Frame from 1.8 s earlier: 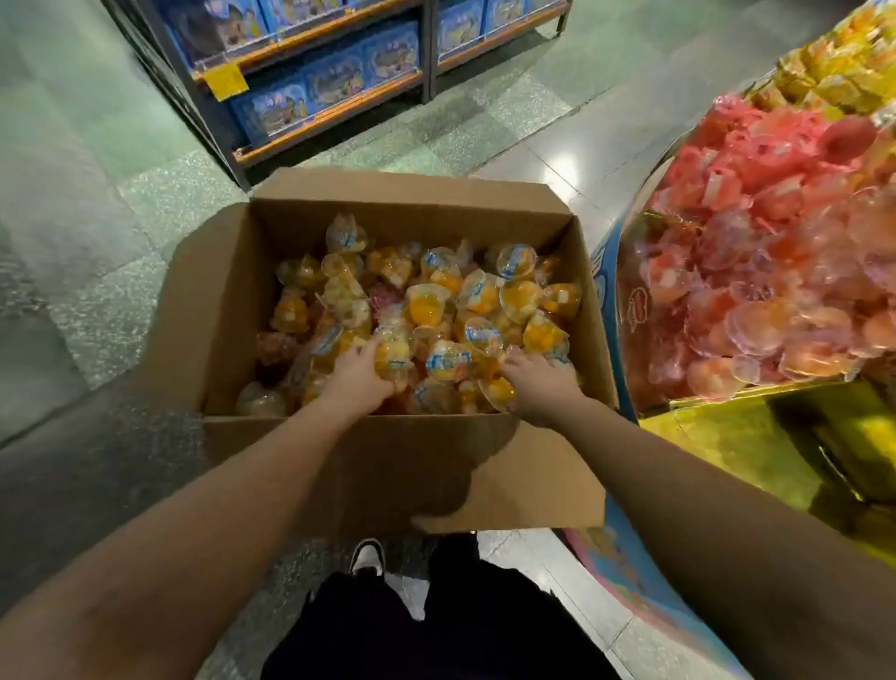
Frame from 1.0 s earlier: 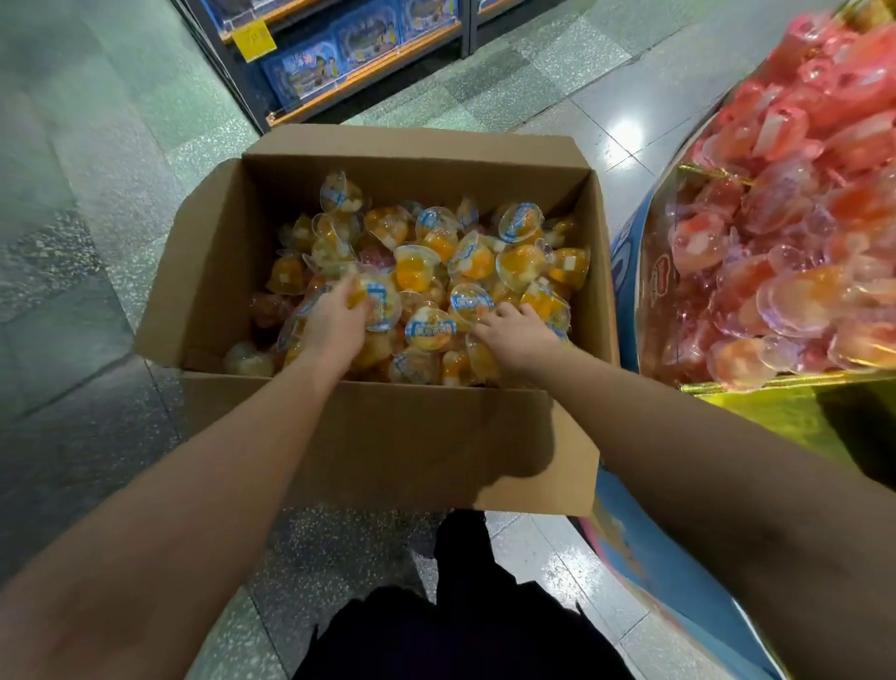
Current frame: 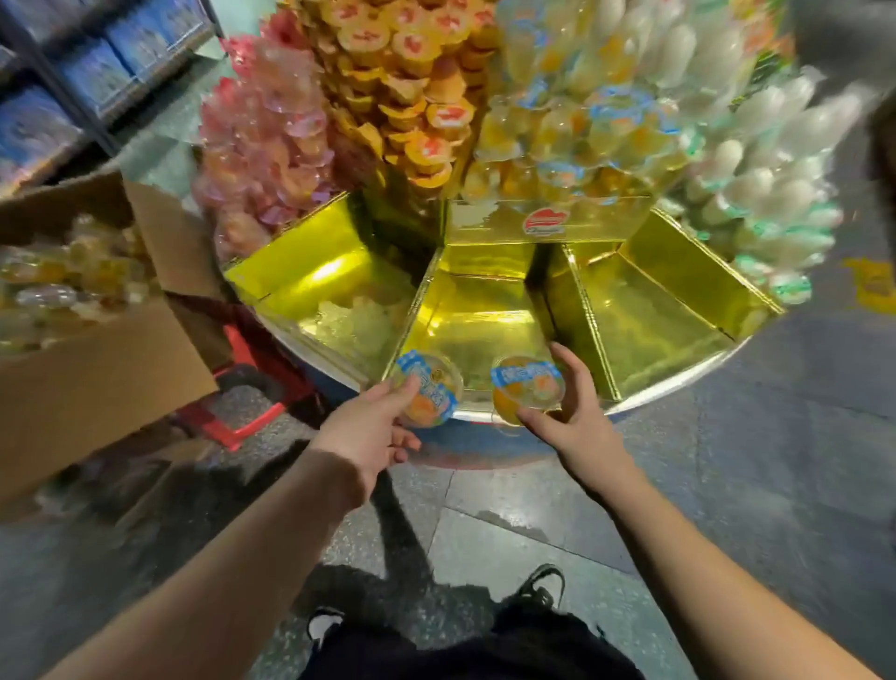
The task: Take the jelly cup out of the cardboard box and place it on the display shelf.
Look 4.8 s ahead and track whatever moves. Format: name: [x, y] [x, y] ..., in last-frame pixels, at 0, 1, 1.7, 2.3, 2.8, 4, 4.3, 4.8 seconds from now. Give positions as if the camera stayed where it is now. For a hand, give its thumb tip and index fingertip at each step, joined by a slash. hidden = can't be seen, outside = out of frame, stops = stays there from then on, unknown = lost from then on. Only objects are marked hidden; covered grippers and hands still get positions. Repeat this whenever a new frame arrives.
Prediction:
orange jelly cup with blue label: [426, 388] [631, 281] [612, 278] [610, 271] [614, 268] stops
orange jelly cup with blue label: [526, 387] [702, 267] [647, 266] [638, 257] stops
left hand: [416, 380]/[421, 387] [632, 282]/[629, 290] [607, 268]/[602, 290] [605, 266]/[598, 280] [610, 269]/[603, 282] [406, 439]/[398, 435] [79, 560]/[89, 559] outside
right hand: [507, 412]/[545, 344] [693, 276]/[712, 257] [648, 280]/[664, 264] [638, 256]/[635, 267] [638, 255]/[639, 273] [484, 364]/[483, 370] [231, 412]/[239, 413] [55, 341]/[76, 333]

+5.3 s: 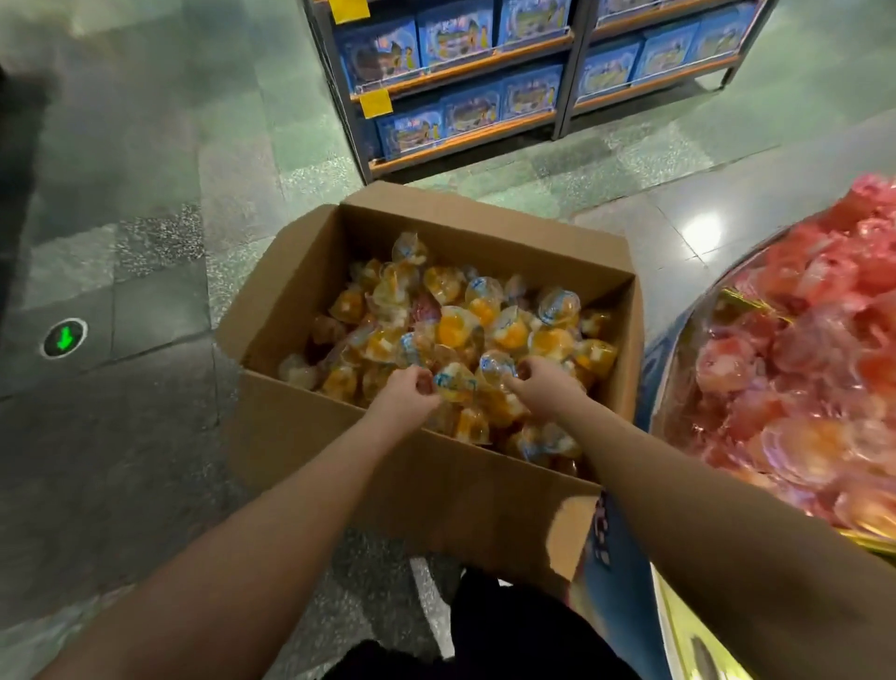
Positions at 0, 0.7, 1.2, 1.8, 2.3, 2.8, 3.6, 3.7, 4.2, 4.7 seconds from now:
orange jelly cup with blue label: [454, 380] [456, 376] [454, 370] outside outside outside outside outside outside outside
orange jelly cup with blue label: [496, 369] [493, 364] [542, 380] outside hidden hidden outside outside outside outside
left hand: [444, 392]/[432, 370] [453, 376]/[446, 353] [449, 357]/[445, 338] outside outside outside outside outside outside outside
right hand: [503, 373]/[519, 367] [474, 372]/[509, 351] [512, 388]/[571, 357] outside unknown

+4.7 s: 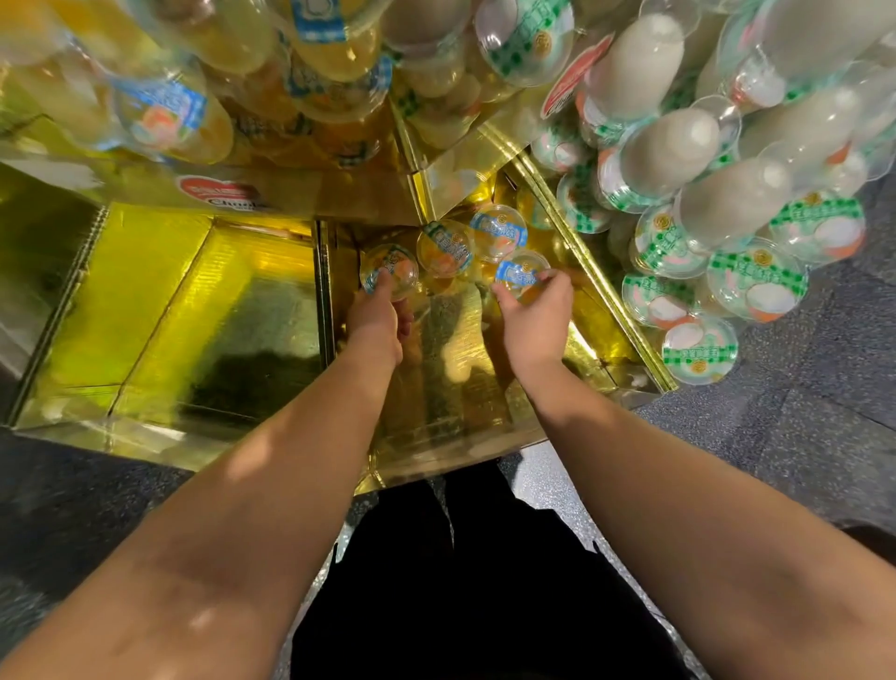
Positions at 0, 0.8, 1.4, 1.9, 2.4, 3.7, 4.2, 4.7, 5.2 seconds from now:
left hand: [385, 271]/[394, 290] [382, 269]/[389, 284] [402, 311]/[405, 327] outside outside outside outside outside outside
right hand: [494, 284]/[535, 281] [524, 277]/[533, 296] [518, 287]/[549, 326] outside/[0, 301] outside outside outside outside outside

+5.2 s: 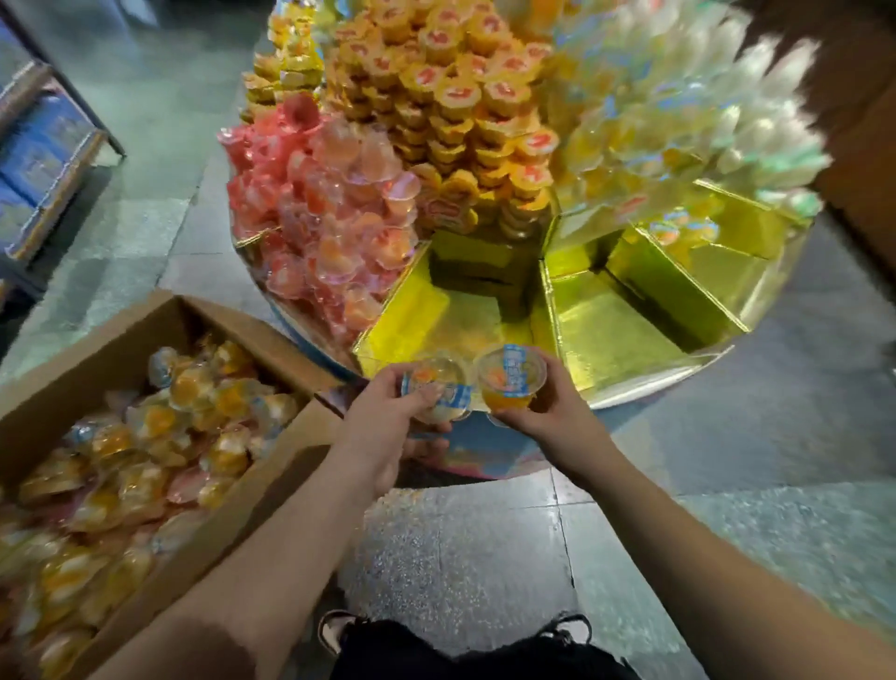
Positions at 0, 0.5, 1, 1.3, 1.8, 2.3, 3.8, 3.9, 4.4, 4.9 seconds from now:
orange jelly cup with blue label: [435, 388] [828, 343] [848, 234] [797, 214] [731, 241] [703, 254] [700, 253] [700, 253] hidden hidden
orange jelly cup with blue label: [510, 377] [889, 355] outside [852, 210] [757, 233] [724, 243] [700, 245] [700, 245] hidden hidden
left hand: [441, 387]/[430, 371] [834, 344]/[821, 327] [858, 232]/[842, 222] [808, 209]/[786, 206] [739, 239]/[716, 240] [709, 254]/[680, 270] [711, 256]/[705, 264] [731, 252]/[727, 257] [640, 290]/[606, 301] [387, 524]/[374, 524]
right hand: [489, 420]/[512, 356] [858, 387]/[883, 344] [879, 263]/[889, 241] [839, 213]/[836, 214] [757, 232]/[748, 234] [727, 239]/[723, 248] [715, 252]/[718, 263] [731, 251]/[731, 258] [661, 256]/[651, 254] [454, 415]/[444, 408]

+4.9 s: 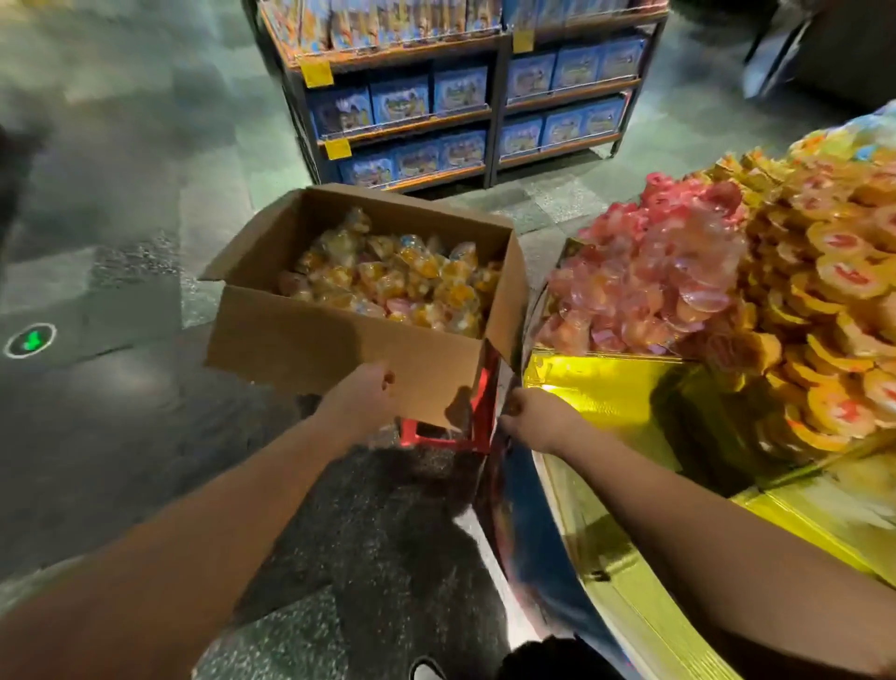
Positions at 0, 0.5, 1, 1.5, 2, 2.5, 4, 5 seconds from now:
orange jelly cup with blue label: hidden [429, 270] [429, 270] [435, 269] [420, 247] [491, 372] outside outside
orange jelly cup with blue label: hidden hidden [447, 265] [452, 270] [479, 252] [578, 427] outside outside
left hand: [398, 393]/[395, 387] [398, 280]/[395, 279] [435, 249]/[408, 253] [436, 252]/[416, 254] [433, 246]/[415, 220] [505, 401]/[491, 342] outside outside
right hand: [498, 417]/[504, 413] [469, 287]/[475, 286] [455, 265]/[454, 258] [457, 270]/[457, 264] [463, 254]/[489, 247] [553, 427]/[588, 408] outside outside

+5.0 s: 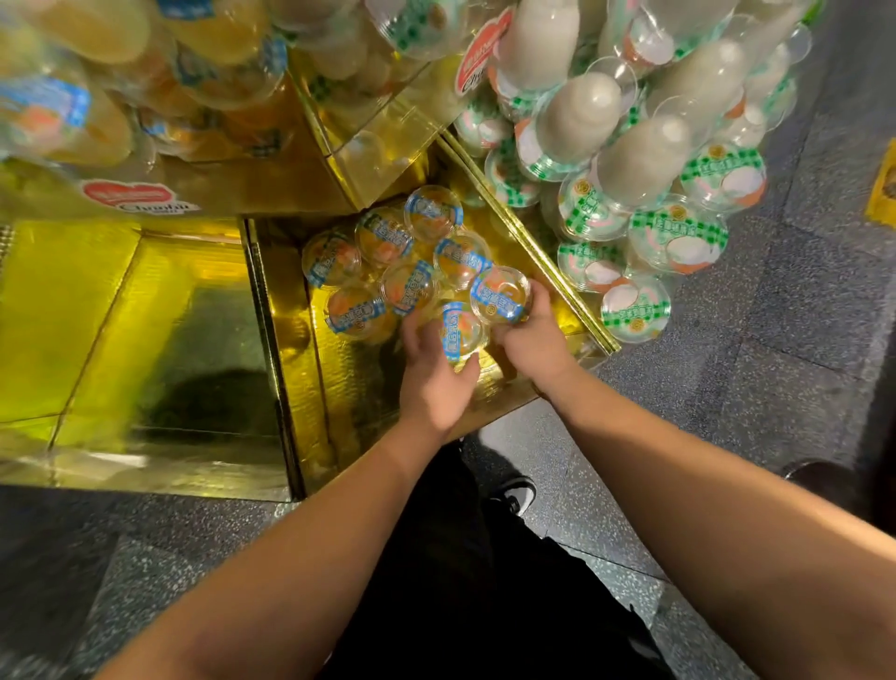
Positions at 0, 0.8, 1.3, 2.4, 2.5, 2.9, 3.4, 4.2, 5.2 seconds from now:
left hand: [471, 362]/[442, 333] [438, 320]/[434, 324] [441, 307]/[434, 320] outside outside outside outside outside outside
right hand: [496, 330]/[514, 286] [499, 309]/[508, 308] [496, 305]/[510, 311] outside outside outside outside outside outside

